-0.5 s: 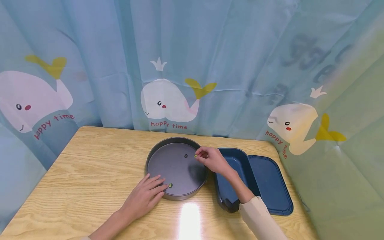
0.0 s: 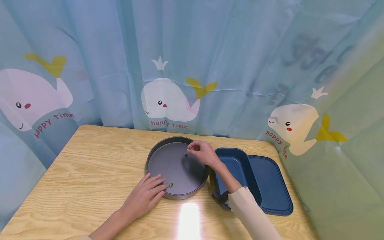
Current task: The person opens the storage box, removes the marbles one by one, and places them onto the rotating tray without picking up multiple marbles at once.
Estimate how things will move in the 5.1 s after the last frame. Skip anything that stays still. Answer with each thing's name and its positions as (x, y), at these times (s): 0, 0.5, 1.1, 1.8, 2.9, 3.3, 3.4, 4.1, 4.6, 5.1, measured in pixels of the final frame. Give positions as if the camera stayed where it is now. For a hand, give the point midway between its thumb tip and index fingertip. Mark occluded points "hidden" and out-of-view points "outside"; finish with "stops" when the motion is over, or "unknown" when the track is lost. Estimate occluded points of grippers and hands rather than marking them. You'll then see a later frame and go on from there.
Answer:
yellow-green glass marble: (188, 150) (182, 149) (179, 149) (178, 151) (177, 151) (178, 152) (177, 152) (174, 159) stops
right hand: (188, 151) (182, 150) (180, 150) (180, 153) (180, 153) (180, 153) (180, 153) (188, 150) (208, 160) (223, 187)

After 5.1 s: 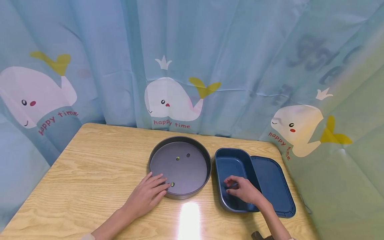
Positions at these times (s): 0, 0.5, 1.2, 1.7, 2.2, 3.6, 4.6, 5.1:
red glass marble: hidden hidden hidden hidden (225, 196) (212, 169) (196, 152) (191, 144)
right hand: (225, 188) (224, 199) (225, 204) (224, 202) (224, 200) (211, 171) (195, 151) (190, 145)

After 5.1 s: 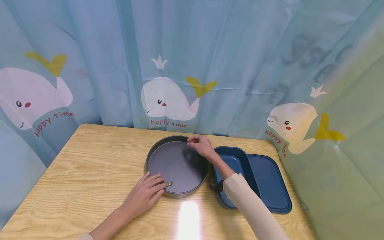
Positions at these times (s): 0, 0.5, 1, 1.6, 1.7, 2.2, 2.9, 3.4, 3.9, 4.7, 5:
red glass marble: (188, 143) (182, 142) (181, 146) (179, 149) stops
right hand: (187, 144) (181, 143) (179, 145) (179, 148) (179, 149) (179, 149) (180, 147) (183, 147) (203, 155) (220, 187) (219, 191)

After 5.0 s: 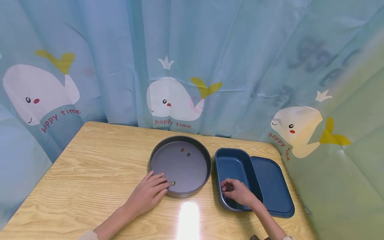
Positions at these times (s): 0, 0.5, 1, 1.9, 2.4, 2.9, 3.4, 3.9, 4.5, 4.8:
dark blue glass marble: hidden (224, 193) (224, 191) (217, 167) (203, 155) (189, 145) (180, 140) (178, 141) stops
right hand: (221, 192) (222, 196) (223, 193) (216, 167) (200, 156) (188, 146) (180, 140) (177, 141) (178, 144) (178, 145)

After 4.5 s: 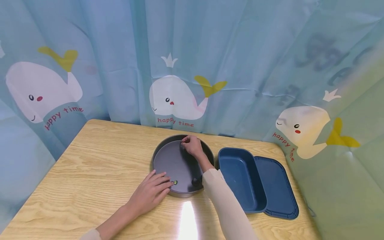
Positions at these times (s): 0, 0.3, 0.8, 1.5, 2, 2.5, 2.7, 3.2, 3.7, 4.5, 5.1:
dark blue glass marble: (181, 143) (181, 144) (181, 144) (181, 145) (171, 188) stops
right hand: (181, 143) (181, 144) (181, 144) (181, 144) (182, 143) (188, 138) (197, 142) (226, 172) (226, 193) (228, 202) (228, 195)

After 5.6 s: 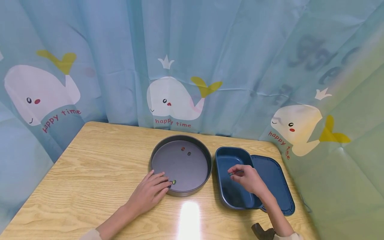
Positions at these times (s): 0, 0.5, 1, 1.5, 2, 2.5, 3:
dark glass marble: (230, 174) (216, 162) (205, 153) (196, 146) (190, 144) (188, 145) (187, 147)
right hand: (230, 175) (217, 163) (204, 154) (196, 147) (190, 144) (188, 145) (187, 146)

